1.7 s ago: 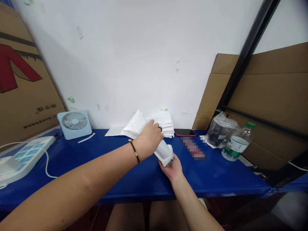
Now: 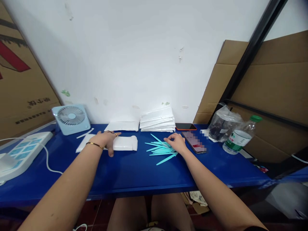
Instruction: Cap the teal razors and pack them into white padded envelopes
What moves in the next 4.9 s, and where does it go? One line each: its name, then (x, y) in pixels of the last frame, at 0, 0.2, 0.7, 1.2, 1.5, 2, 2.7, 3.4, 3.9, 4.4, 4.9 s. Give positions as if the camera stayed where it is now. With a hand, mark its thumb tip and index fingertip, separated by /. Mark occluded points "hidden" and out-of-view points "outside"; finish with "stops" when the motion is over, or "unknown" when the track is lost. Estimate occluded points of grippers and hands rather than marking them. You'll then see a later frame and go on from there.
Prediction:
white padded envelope: (110, 143) (107, 148) stops
left hand: (112, 154)/(122, 133) (135, 154)/(135, 137) (140, 154)/(139, 141) (152, 139)/(151, 140) (153, 140)/(152, 137) (153, 141)/(152, 143) (156, 145)/(156, 142) (155, 146)/(154, 147) (153, 140)/(151, 142) (157, 144)/(156, 144) (152, 143)/(150, 141)
right hand: (166, 139)/(168, 141) (164, 144)/(167, 144) (167, 142)/(166, 143) (162, 138)/(162, 138) (168, 142)/(168, 141) (167, 143)/(167, 143) (165, 146)/(166, 146) (166, 150)/(166, 149) (166, 141)/(168, 142) (171, 149)/(172, 149) (165, 141)/(167, 141)

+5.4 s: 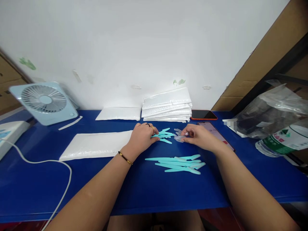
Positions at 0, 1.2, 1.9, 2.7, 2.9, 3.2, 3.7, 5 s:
teal razor: hidden (177, 175) (177, 175) (177, 175) (177, 175) (177, 175) (177, 175) (172, 133)
teal razor: hidden (186, 169) (186, 169) (186, 169) (186, 169) (184, 169) (170, 143) hidden
teal razor: hidden hidden (169, 166) (172, 160) (169, 142) hidden hidden hidden
left hand: (160, 139)/(157, 137) (163, 158)/(159, 151) (169, 155)/(164, 152) (167, 162)/(162, 159) (159, 146)/(156, 145) (174, 165)/(168, 158) (159, 145)/(157, 145) (160, 131)/(161, 141)
right hand: (182, 141)/(184, 139) (180, 153)/(182, 150) (189, 162)/(188, 159) (185, 162)/(186, 160) (185, 145)/(186, 144) (202, 171)/(197, 163) (185, 143)/(187, 142) (189, 132)/(182, 131)

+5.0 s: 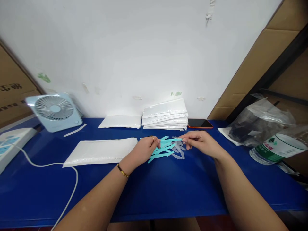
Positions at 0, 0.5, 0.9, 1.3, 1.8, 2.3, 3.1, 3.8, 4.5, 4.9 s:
teal razor: (169, 140) (166, 134) (166, 137) (166, 136) (167, 138) (173, 124) (160, 140) (160, 140) hidden hidden
left hand: (159, 138)/(160, 148) (156, 137)/(155, 141) (156, 138)/(156, 142) (155, 137)/(155, 141) (157, 139)/(157, 143) (163, 153)/(159, 135) (163, 154)/(163, 153) (159, 148)/(158, 152) (159, 144)/(158, 148) (160, 144)/(159, 147)
right hand: (185, 140)/(179, 138) (187, 130)/(185, 131) (184, 132)/(183, 134) (186, 131)/(184, 134) (182, 135)/(180, 136) (186, 131)/(185, 129) (181, 138)/(179, 139) (184, 144)/(181, 144) (181, 144)/(177, 145) (175, 145)/(171, 145)

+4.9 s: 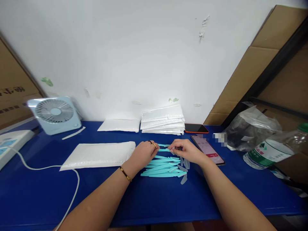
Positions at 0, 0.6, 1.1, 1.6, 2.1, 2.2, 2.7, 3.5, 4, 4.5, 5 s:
left hand: (158, 148)/(157, 151) (150, 147)/(154, 143) (148, 149)/(146, 151) (150, 150)/(149, 150) (151, 150)/(151, 150) (154, 152)/(155, 150) (158, 159)/(158, 160) (155, 155)/(154, 155) (160, 159)/(158, 158) (155, 156)/(154, 157) (153, 153)/(152, 153)
right hand: (172, 149)/(169, 149) (176, 147)/(176, 148) (176, 148)/(177, 149) (171, 151)/(172, 151) (172, 148)/(171, 148) (177, 148)/(175, 148) (178, 148)/(176, 150) (174, 154)/(173, 151) (181, 156)/(180, 155) (181, 155)/(180, 155) (175, 149)/(174, 150)

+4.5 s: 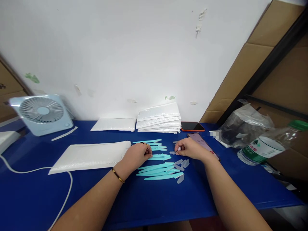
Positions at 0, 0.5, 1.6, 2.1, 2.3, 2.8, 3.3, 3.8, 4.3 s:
left hand: (151, 155)/(150, 156) (149, 152)/(148, 153) (151, 158)/(150, 158) (159, 168)/(157, 164) (157, 165)/(156, 166) (154, 159)/(153, 159) (153, 156)/(151, 157) (159, 164)/(157, 158) (154, 157)/(153, 159)
right hand: (177, 154)/(177, 154) (172, 148)/(170, 149) (169, 155)/(168, 156) (179, 143)/(175, 142) (178, 144)/(177, 145) (179, 146)/(177, 148) (172, 153)/(171, 154) (177, 157)/(175, 156) (176, 154)/(174, 154)

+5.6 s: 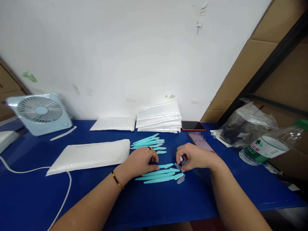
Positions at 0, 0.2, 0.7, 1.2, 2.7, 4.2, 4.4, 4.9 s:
teal razor: (163, 180) (163, 180) (163, 180) (163, 180) (163, 180) (165, 170) (161, 162) (158, 161)
clear razor cap: (181, 180) (181, 180) (181, 180) (181, 180) (181, 180) (181, 180) (172, 163) (169, 168)
left hand: (159, 166)/(157, 163) (155, 160)/(154, 161) (154, 159)/(153, 160) (162, 167)/(160, 164) (161, 168)/(160, 162) (158, 170)/(157, 169) (153, 163)/(153, 164) (149, 162)/(149, 162)
right hand: (183, 170)/(179, 165) (181, 165)/(178, 166) (172, 156)/(172, 157) (184, 161)/(181, 158) (183, 164)/(180, 159) (180, 177)/(177, 169) (175, 161)/(173, 157) (175, 169)/(172, 164)

